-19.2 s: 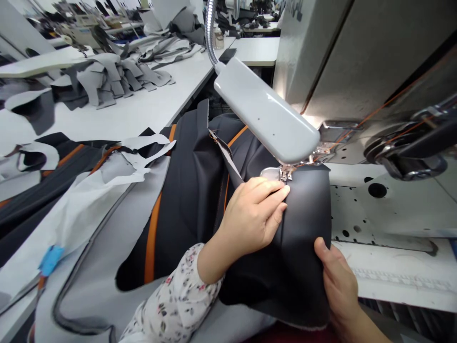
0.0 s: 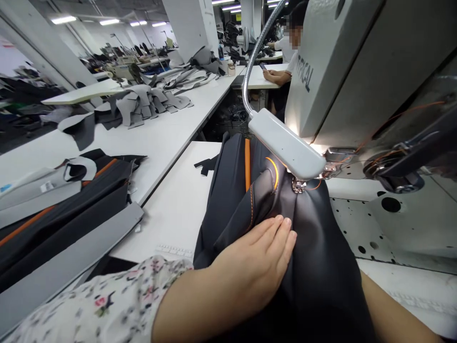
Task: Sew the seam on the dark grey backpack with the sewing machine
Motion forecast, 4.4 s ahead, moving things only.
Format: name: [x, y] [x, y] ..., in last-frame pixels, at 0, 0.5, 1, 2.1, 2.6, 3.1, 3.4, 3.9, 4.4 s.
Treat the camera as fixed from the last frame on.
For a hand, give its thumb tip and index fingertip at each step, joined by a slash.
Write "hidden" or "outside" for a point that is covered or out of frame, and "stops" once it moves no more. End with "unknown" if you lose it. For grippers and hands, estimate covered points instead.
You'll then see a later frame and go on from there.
dark grey backpack fabric with orange trim: [275, 233] [272, 231] [282, 233] [282, 234] [273, 234] [261, 234] [252, 234] [233, 240] [245, 248]
left hand: [282, 272]/[297, 236] [275, 250]/[289, 226] [293, 275]/[300, 244] [288, 229]/[298, 212] [284, 210]/[299, 202] [269, 194]/[301, 202] [270, 199]/[300, 201] [228, 264]/[270, 262] [276, 234]/[271, 238]

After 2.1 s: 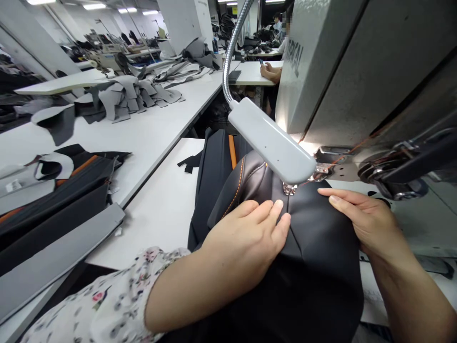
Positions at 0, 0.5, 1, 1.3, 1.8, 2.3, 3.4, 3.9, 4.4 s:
dark grey backpack fabric with orange trim: [271, 238] [262, 238] [250, 237] [239, 239] [216, 247] [230, 255] [241, 248] [243, 244] [243, 237]
left hand: [277, 235]/[288, 215] [273, 212]/[290, 204] [259, 195]/[292, 203] [259, 200]/[291, 203] [206, 279]/[253, 277] [264, 240]/[259, 244] [241, 235]/[286, 244] [240, 228]/[286, 237] [245, 214]/[286, 225]
right hand: [326, 196]/[320, 189] [324, 187]/[321, 182] [318, 174]/[314, 179] [331, 213]/[326, 208] [269, 307]/[255, 269] [311, 327]/[288, 308] [329, 281]/[287, 251] [328, 267]/[292, 240] [323, 244]/[293, 225]

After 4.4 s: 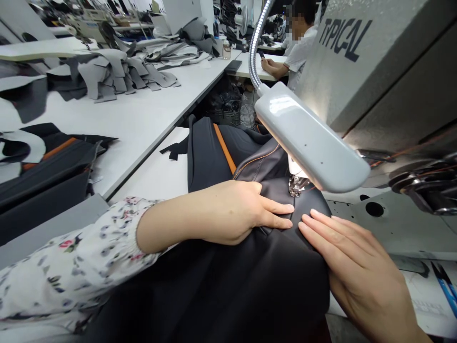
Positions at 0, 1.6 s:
left hand: [249, 215]/[292, 227] [272, 206]/[295, 213]
right hand: [329, 248]/[300, 228] [324, 199]/[304, 190]

